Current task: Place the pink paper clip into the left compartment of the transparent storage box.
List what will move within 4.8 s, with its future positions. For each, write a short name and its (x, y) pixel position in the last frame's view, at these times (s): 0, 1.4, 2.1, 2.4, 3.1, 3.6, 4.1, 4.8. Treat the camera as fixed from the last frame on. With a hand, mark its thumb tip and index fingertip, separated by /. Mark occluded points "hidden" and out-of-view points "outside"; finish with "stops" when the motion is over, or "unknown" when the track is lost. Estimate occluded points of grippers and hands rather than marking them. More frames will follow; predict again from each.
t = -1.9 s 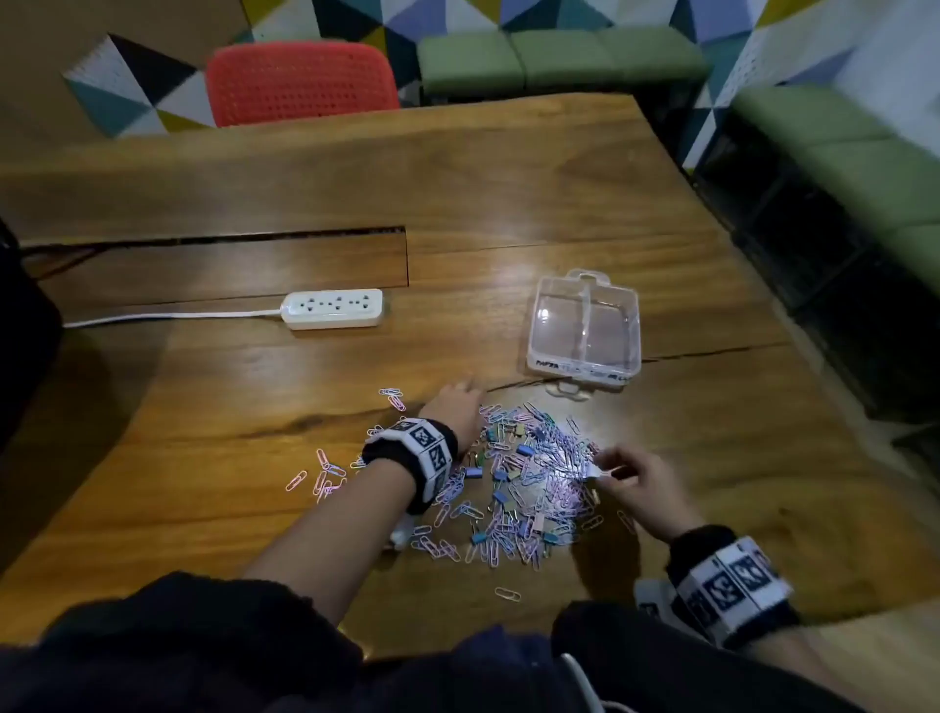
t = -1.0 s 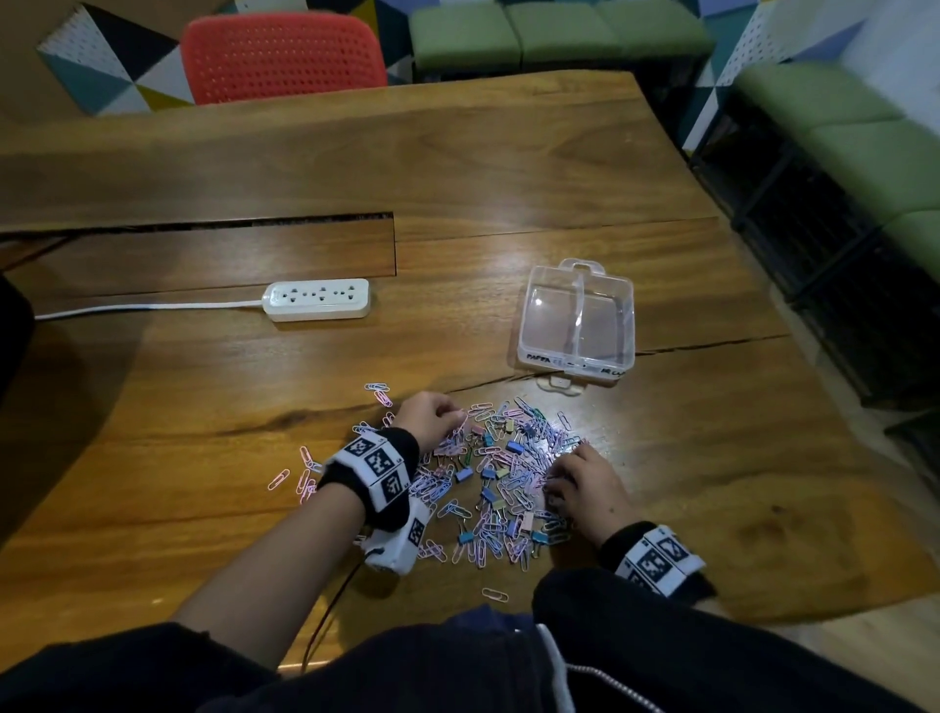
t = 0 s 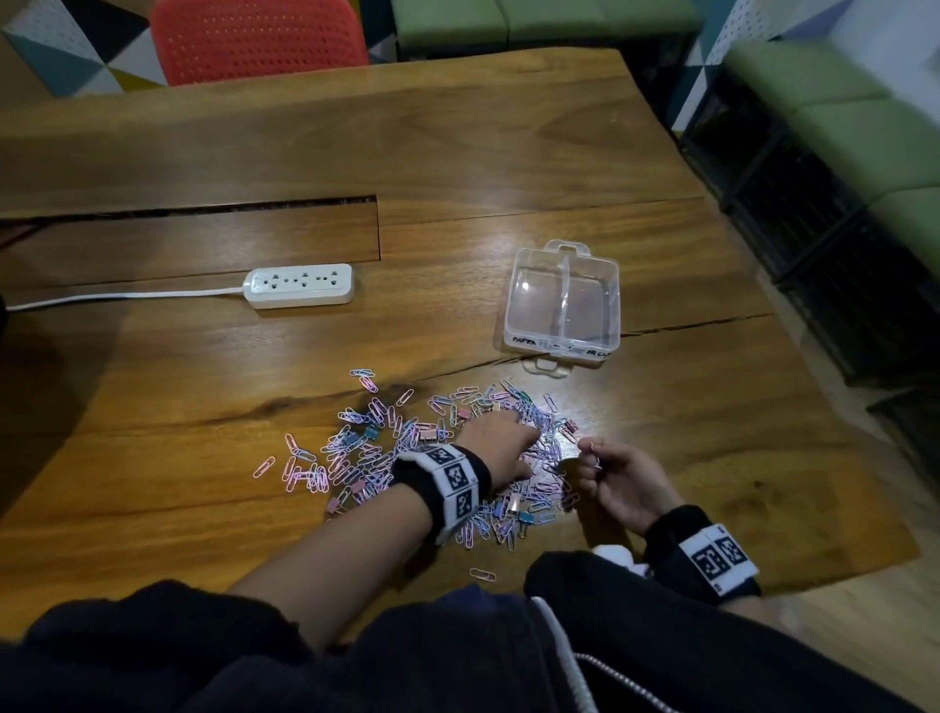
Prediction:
small bunch of paper clips: (589, 462) hidden hidden hidden hidden hidden (634, 503) hidden
left hand: (535, 461)/(532, 432) (519, 452)/(508, 443) (514, 410)/(514, 430) (548, 454)/(508, 440) (511, 426)/(509, 444) (519, 456)/(533, 456) (549, 484)/(534, 460) (515, 426)/(523, 433)
right hand: (587, 447)/(580, 446) (574, 448)/(563, 436) (539, 469)/(548, 471) (582, 456)/(584, 454) (562, 481)/(574, 482) (571, 465)/(578, 472) (610, 462)/(617, 485) (601, 469)/(592, 465)

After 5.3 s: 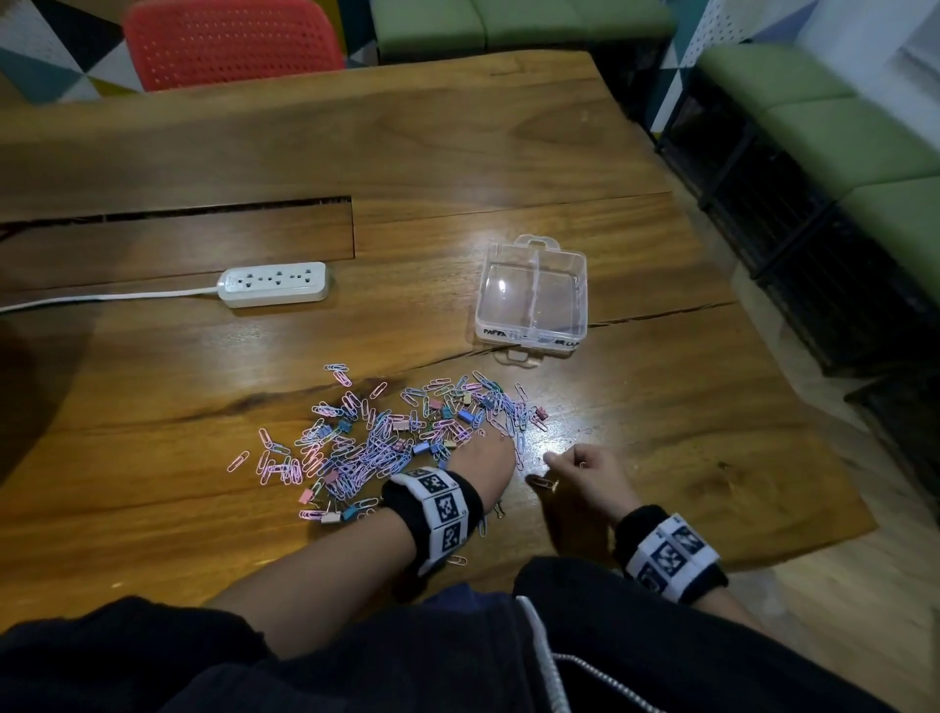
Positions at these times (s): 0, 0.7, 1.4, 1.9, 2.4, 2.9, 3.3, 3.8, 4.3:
bunch of pink and blue paper clips: (465, 409) (460, 371) (498, 299) stops
left hand: (493, 456)/(499, 439) (476, 343)/(475, 355) (495, 280)/(500, 294) (470, 406)/(495, 401) (501, 427)/(522, 411) (486, 389)/(493, 389) (482, 381)/(480, 395) (500, 445)/(494, 418) (494, 399)/(490, 412)
right hand: (541, 456)/(563, 473) (541, 446)/(548, 453) (524, 294)/(520, 303) (556, 329)/(546, 321) (534, 437)/(542, 421) (526, 428)/(527, 425) (514, 432)/(510, 422) (537, 430)/(533, 416) (545, 428)/(528, 409)

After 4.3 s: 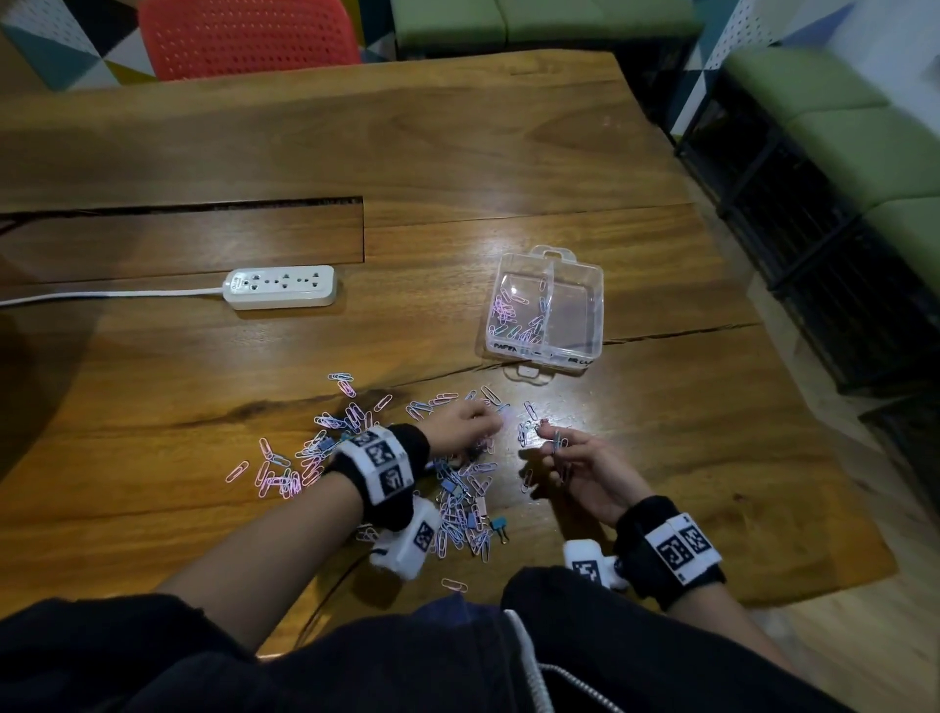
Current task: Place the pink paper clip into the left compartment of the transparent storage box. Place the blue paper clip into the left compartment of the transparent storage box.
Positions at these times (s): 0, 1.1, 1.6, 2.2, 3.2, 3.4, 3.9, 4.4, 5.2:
bunch of pink and blue paper clips: hidden hidden hidden (461, 409) hidden hidden (512, 313) stops
small bunch of paper clips: (560, 442) hidden hidden hidden hidden hidden hidden (527, 296) hidden
left hand: (503, 419)/(498, 433) (512, 432)/(465, 414) (499, 431)/(482, 415) (473, 386)/(465, 400) (498, 406)/(494, 400) (502, 409)/(494, 426) (522, 281)/(524, 292) (486, 324)/(494, 324) (478, 419)/(482, 419)
right hand: (555, 453)/(537, 432) (537, 423)/(543, 431) (528, 424)/(553, 421) (513, 424)/(528, 417) (524, 420)/(531, 435) (511, 431)/(527, 428) (543, 387)/(536, 389) (532, 294)/(521, 288) (500, 445)/(502, 426)

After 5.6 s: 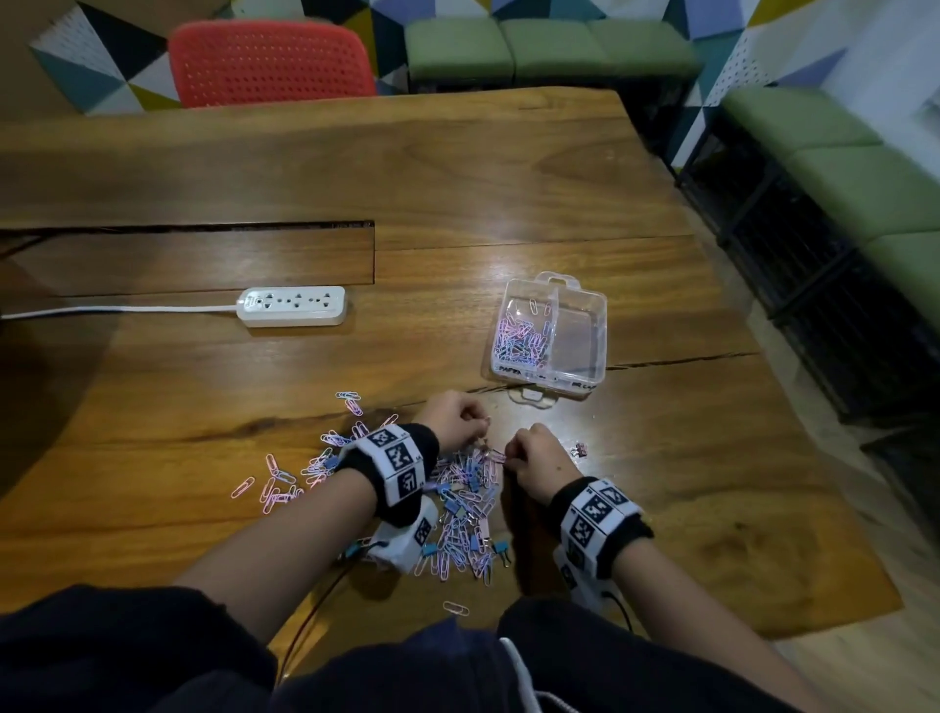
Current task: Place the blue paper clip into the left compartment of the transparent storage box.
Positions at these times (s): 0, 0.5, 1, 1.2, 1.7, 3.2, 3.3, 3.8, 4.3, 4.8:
left hand: (488, 423)/(488, 430) (461, 433)/(452, 429) (480, 438)/(475, 449) (459, 432)/(450, 422) (472, 468)/(466, 440) (445, 405)/(455, 437) (457, 417)/(451, 428) (456, 462)/(447, 449) (438, 431)/(439, 440) (459, 449)/(456, 444)
right hand: (510, 457)/(506, 455) (537, 470)/(524, 458) (488, 467)/(500, 435) (489, 470)/(494, 451) (510, 480)/(510, 466) (477, 455)/(500, 451) (487, 452)/(504, 446) (502, 454)/(522, 437) (517, 449)/(521, 449) (541, 465)/(553, 449)

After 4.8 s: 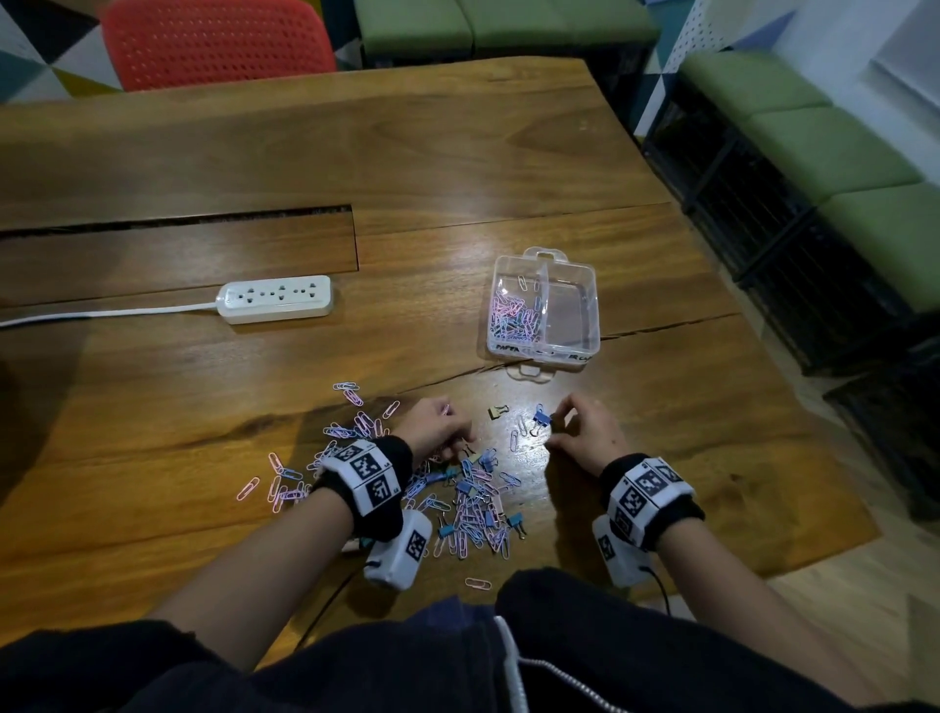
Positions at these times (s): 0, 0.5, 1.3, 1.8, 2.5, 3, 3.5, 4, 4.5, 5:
bunch of pink and blue paper clips: (448, 416) hidden hidden hidden hidden (475, 435) (457, 444) (439, 454) (420, 464) hidden
blue binder clip: (542, 418) hidden hidden (571, 440) (580, 461) stops
left hand: (467, 430)/(464, 424) (476, 408)/(470, 414) (493, 439)/(474, 438) (490, 409)/(488, 419) (523, 429)/(501, 427) (488, 432)/(488, 419) (520, 468)/(509, 460) (477, 413)/(476, 435) (444, 438)/(442, 451) (484, 501)/(450, 486)
right hand: (546, 438)/(556, 421) (532, 429)/(548, 421) (541, 422)/(561, 426) (573, 426)/(584, 433) (567, 432)/(577, 433) (561, 407)/(557, 401) (526, 428)/(530, 423) (530, 427)/(536, 423) (507, 471)/(483, 468) (511, 459)/(502, 468)

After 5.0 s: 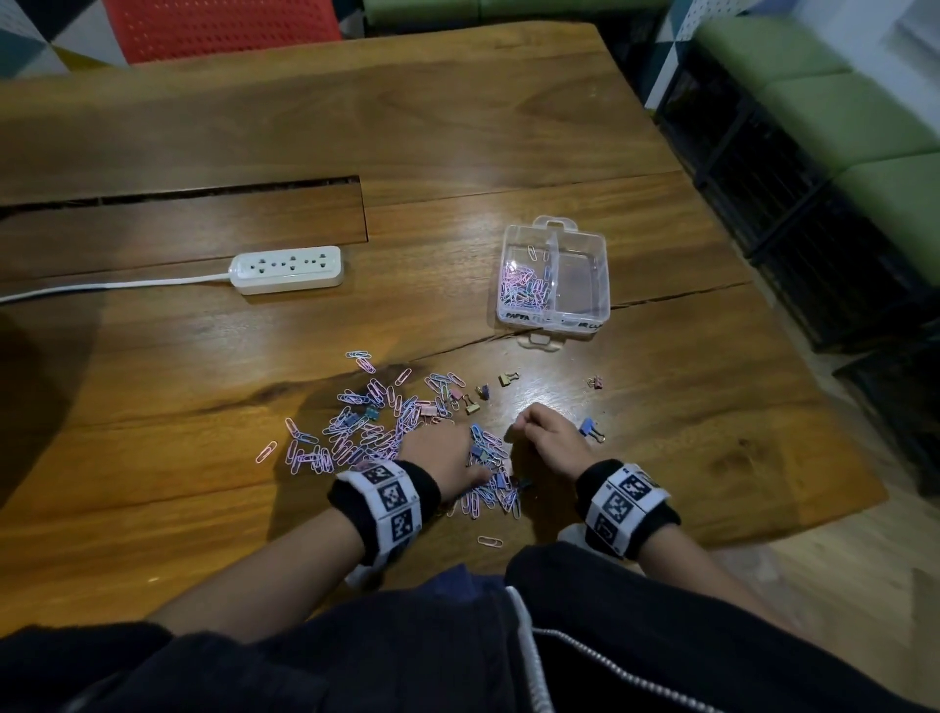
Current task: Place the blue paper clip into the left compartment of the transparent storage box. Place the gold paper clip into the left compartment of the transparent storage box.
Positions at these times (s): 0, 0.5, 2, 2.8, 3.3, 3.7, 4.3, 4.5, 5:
bunch of pink and blue paper clips: hidden hidden hidden (462, 414) (493, 311) (524, 285) stops
small bunch of paper clips: hidden hidden (558, 430) hidden hidden (549, 283) hidden hidden hidden
left hand: (495, 464)/(462, 451) (493, 451)/(470, 453) (503, 420)/(493, 418) (480, 395)/(474, 395) (501, 277)/(514, 286) (527, 219)/(518, 258) (476, 439)/(490, 428) (502, 452)/(512, 430) (503, 464)/(510, 451)
right hand: (521, 424)/(513, 432) (504, 449)/(498, 425) (546, 408)/(539, 412) (521, 435)/(520, 433) (555, 349)/(563, 357) (547, 281)/(543, 284) (521, 445)/(538, 423) (535, 441)/(550, 432) (509, 478)/(522, 465)

